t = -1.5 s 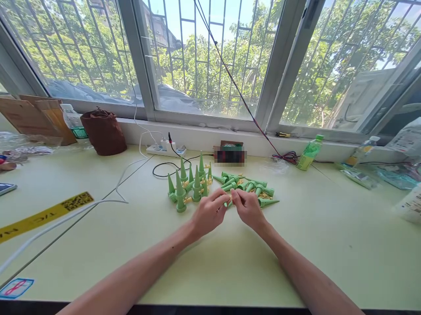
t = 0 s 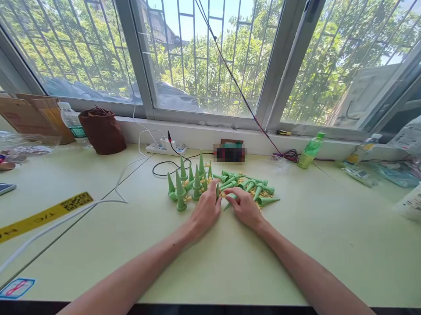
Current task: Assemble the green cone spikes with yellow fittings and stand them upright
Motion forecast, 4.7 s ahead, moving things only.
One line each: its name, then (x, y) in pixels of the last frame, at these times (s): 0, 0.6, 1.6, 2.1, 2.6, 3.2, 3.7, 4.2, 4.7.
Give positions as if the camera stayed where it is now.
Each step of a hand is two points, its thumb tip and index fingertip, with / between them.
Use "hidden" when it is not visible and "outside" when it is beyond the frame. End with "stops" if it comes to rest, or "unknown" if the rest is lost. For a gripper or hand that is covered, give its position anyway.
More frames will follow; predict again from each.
green cone spike with yellow fitting: (218, 192) (219, 192) (219, 192) (217, 196) (212, 200) (210, 198) (204, 199) (200, 199) (199, 198)
left hand: (221, 197)/(222, 182) (222, 198)/(226, 185) (223, 193)/(223, 183) (234, 216)/(238, 222) (234, 218)/(236, 225) (227, 212)/(231, 216) (222, 210)/(228, 211) (221, 206)/(226, 204) (224, 204)/(228, 204)
right hand: (228, 196)/(222, 193) (227, 196)/(222, 195) (227, 196)/(223, 197) (225, 196)/(223, 199) (225, 203)/(217, 201) (228, 195)/(221, 191) (231, 194)/(225, 191) stops

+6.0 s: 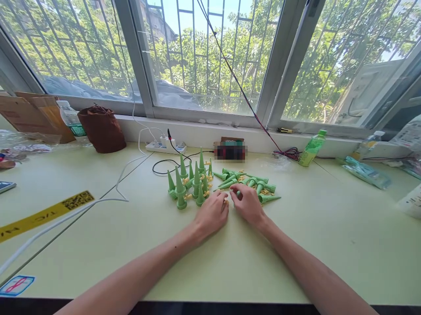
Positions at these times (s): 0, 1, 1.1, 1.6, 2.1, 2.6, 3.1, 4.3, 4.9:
green cone spike: (237, 193) (227, 194) (225, 193) (220, 183) (222, 187) (222, 189) (220, 189) (228, 196) (229, 195)
left hand: (227, 203)/(230, 201) (223, 198)/(229, 198) (223, 195)/(227, 198) (224, 188)/(222, 196) (225, 192)/(223, 197) (224, 197)/(225, 196) (221, 193)/(223, 195) (231, 202)/(231, 203) (232, 200)/(231, 204)
right hand: (232, 191)/(228, 192) (228, 195)/(222, 193) (231, 191)/(226, 188) (226, 201)/(227, 200) (232, 194)/(232, 200) (233, 190)/(231, 196) (233, 192)/(230, 195) (255, 177)/(253, 179) (256, 189)/(252, 186)

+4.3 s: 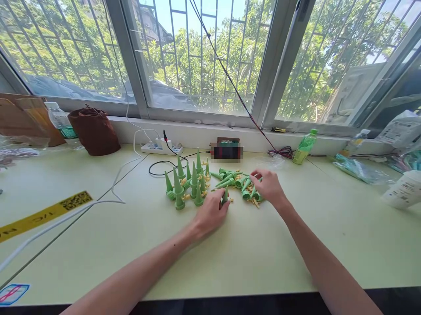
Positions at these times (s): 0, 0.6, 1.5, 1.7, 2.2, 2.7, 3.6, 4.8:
left hand: (228, 201)/(229, 202) (229, 199)/(228, 203) (228, 198)/(226, 202) (227, 196)/(226, 200) (221, 191)/(220, 196) (223, 192)/(222, 196) (233, 198)/(226, 195) (233, 198)/(231, 197)
right hand: (251, 176)/(250, 178) (252, 187)/(248, 185) (254, 188)/(249, 184) (250, 185)/(246, 182) (232, 192)/(227, 194) (229, 196)/(225, 199) (232, 193)/(227, 197) (228, 194)/(230, 199)

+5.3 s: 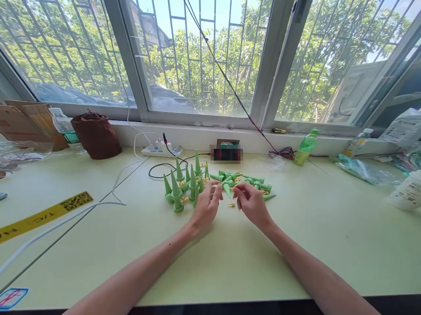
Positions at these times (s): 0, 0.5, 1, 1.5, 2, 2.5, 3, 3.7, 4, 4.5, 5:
green cone spike: (227, 189) (229, 199) (228, 199) (230, 189) (230, 198) (228, 196) (233, 189) (234, 203) (232, 201) (231, 196) (230, 193)
left hand: (221, 186)/(223, 187) (229, 192)/(226, 188) (230, 198)/(230, 192) (226, 190)/(225, 195) (228, 192)/(226, 209) (233, 202)/(229, 205) (229, 192)/(227, 204) (233, 197)/(227, 206) (234, 200)/(229, 200) (231, 201)/(232, 195) (226, 197)/(231, 190)

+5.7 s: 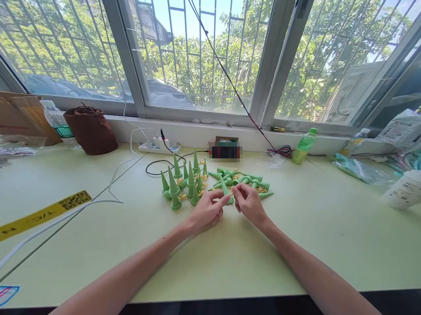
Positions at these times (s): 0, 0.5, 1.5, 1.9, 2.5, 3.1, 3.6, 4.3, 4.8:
left hand: (232, 196)/(226, 206) (230, 199)/(233, 196) (233, 198)/(228, 204) (231, 201)/(229, 198) (223, 196)/(229, 187) (229, 188)/(226, 203) (231, 200)/(225, 203) (227, 187)/(230, 210) (228, 188)/(231, 206)

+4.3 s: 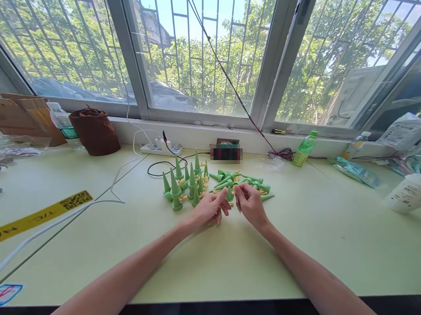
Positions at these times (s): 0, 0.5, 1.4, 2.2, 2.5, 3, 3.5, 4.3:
green cone spike: (230, 193) (229, 196) (230, 203) (232, 195) (235, 189) (230, 198) (228, 194) (232, 194)
left hand: (228, 189)/(231, 212) (229, 190)/(232, 208) (233, 198)/(225, 204) (228, 200)/(231, 192) (230, 194)/(228, 198) (232, 192)/(233, 208) (236, 204)/(228, 208) (231, 190)/(234, 210)

